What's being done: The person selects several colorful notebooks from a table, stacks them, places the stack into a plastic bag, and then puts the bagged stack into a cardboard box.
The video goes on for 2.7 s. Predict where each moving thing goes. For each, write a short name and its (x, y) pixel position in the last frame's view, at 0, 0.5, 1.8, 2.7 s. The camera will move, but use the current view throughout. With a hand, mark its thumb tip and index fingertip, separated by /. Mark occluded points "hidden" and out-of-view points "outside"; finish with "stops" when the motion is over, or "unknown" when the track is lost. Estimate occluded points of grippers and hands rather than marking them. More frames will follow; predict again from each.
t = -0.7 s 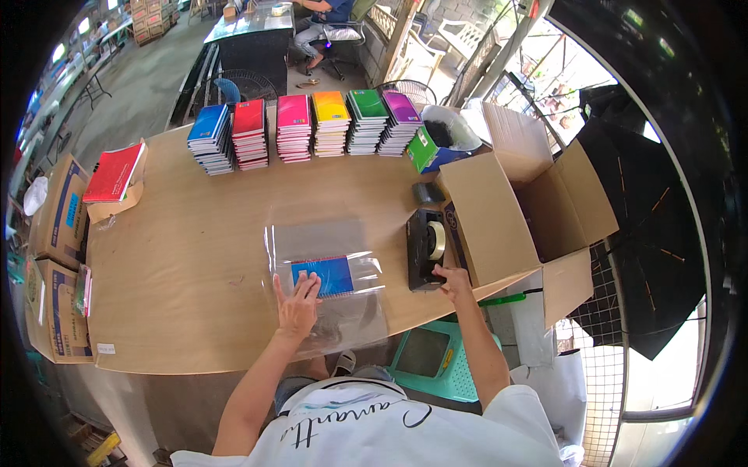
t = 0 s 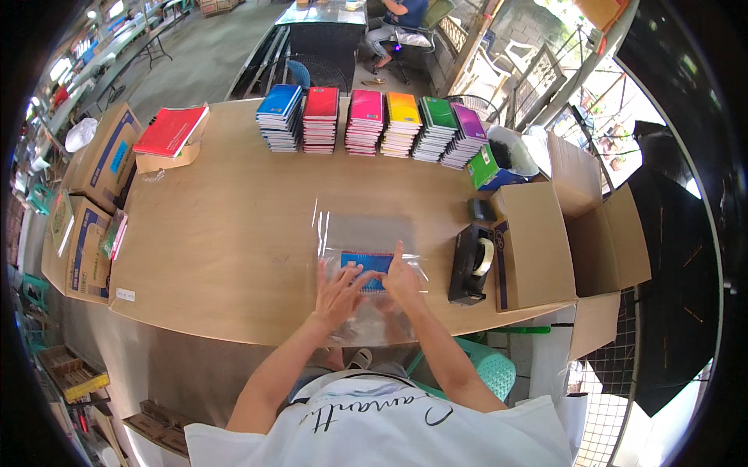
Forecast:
plastic-wrapped notebook stack with blue cover: (367, 271) (367, 271) (378, 276) (389, 272)
left hand: (364, 299)/(370, 274) (366, 297)/(367, 290) (352, 306)/(383, 285) (380, 282)/(381, 269)
right hand: (376, 276)/(402, 242) (366, 273)/(369, 229) (387, 280)/(402, 229) (405, 286)/(400, 277)

